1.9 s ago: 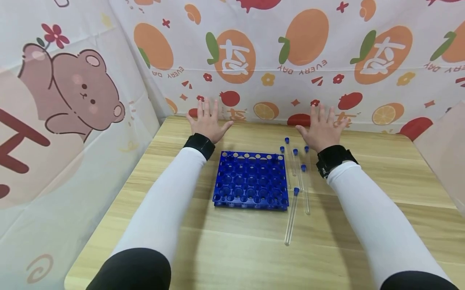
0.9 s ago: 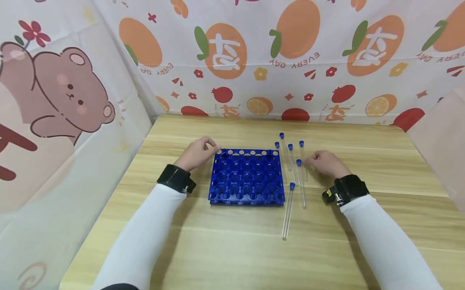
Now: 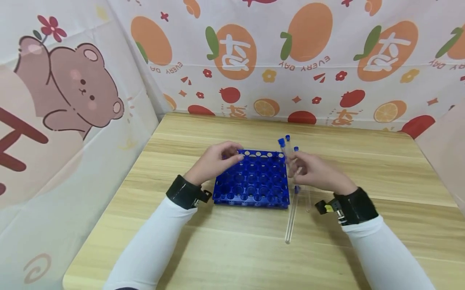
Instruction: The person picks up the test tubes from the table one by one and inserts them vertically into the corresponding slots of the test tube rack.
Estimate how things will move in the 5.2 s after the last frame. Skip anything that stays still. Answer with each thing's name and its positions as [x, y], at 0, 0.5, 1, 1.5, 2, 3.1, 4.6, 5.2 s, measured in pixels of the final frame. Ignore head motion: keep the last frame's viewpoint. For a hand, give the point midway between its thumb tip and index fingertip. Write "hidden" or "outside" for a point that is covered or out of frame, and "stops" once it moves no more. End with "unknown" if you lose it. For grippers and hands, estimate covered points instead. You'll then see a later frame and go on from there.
clear test tube with blue cap: [287, 161] [254, 162] [216, 129] [222, 143] stops
clear test tube with blue cap: [308, 196] [308, 196] [308, 196] [308, 196] [308, 196] [308, 196] [300, 182] [302, 184]
left hand: [231, 153] [248, 158] [211, 127] [215, 137] [218, 148] [211, 153] [211, 156] [212, 157]
right hand: [278, 171] [241, 172] [247, 186] [249, 193] [253, 192] [255, 190] [295, 169] [294, 171]

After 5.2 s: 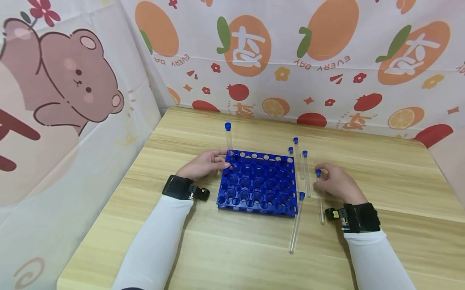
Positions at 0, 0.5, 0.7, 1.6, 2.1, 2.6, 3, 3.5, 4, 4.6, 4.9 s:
clear test tube with blue cap: [320, 197] [328, 182] [332, 176] [283, 141] [247, 137] [243, 143] stops
right hand: [304, 177] [317, 158] [319, 154] [270, 127] [234, 123] [228, 134] [228, 143] [227, 151] [227, 153] [228, 151] [243, 144]

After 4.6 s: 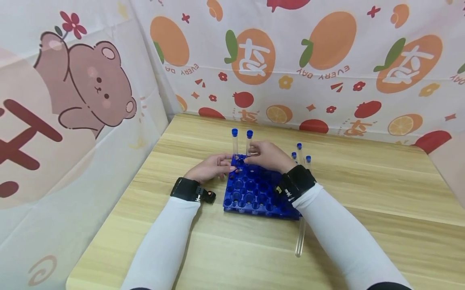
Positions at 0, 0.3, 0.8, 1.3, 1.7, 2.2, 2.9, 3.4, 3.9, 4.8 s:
clear test tube with blue cap: [309, 165] [309, 165] [309, 165] [315, 178] [314, 178] [319, 177] stops
right hand: [234, 154] [248, 147] [287, 154] [299, 171] [297, 173] [299, 175] [301, 175] stops

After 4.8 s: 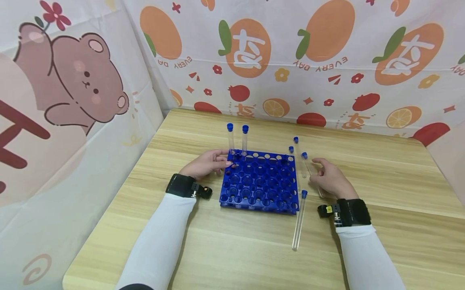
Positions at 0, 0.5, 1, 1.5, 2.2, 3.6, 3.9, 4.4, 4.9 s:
clear test tube with blue cap: [313, 176] [316, 173] [327, 154] [295, 145] [270, 136] [257, 143] stops
right hand: [301, 169] [306, 166] [312, 150] [282, 139] [255, 133] [242, 146] [241, 150] stops

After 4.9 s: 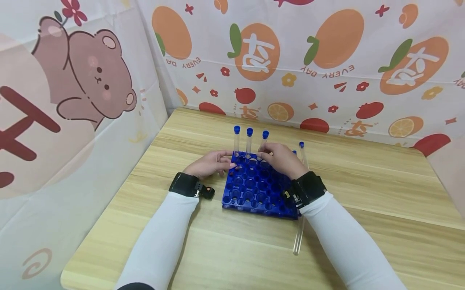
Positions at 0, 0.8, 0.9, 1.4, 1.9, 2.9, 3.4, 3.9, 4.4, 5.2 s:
clear test tube with blue cap: [300, 226] [300, 226] [300, 226] [300, 226] [300, 226] [300, 226] [300, 226] [302, 224] [302, 225] [323, 192]
right hand: [246, 155] [248, 152] [251, 149] [285, 154] [301, 178] [298, 187] [296, 193] [295, 196] [296, 195] [313, 163]

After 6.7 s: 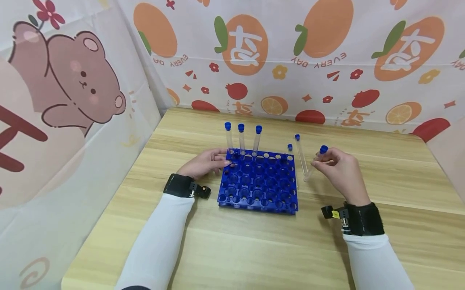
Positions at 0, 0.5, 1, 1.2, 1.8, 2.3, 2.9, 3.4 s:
clear test tube with blue cap: [314, 164] [313, 162] [310, 160] [310, 160] [305, 145] [284, 131] [273, 130] [270, 137]
right hand: [303, 160] [299, 163] [297, 166] [296, 166] [287, 149] [267, 133] [258, 126] [254, 133]

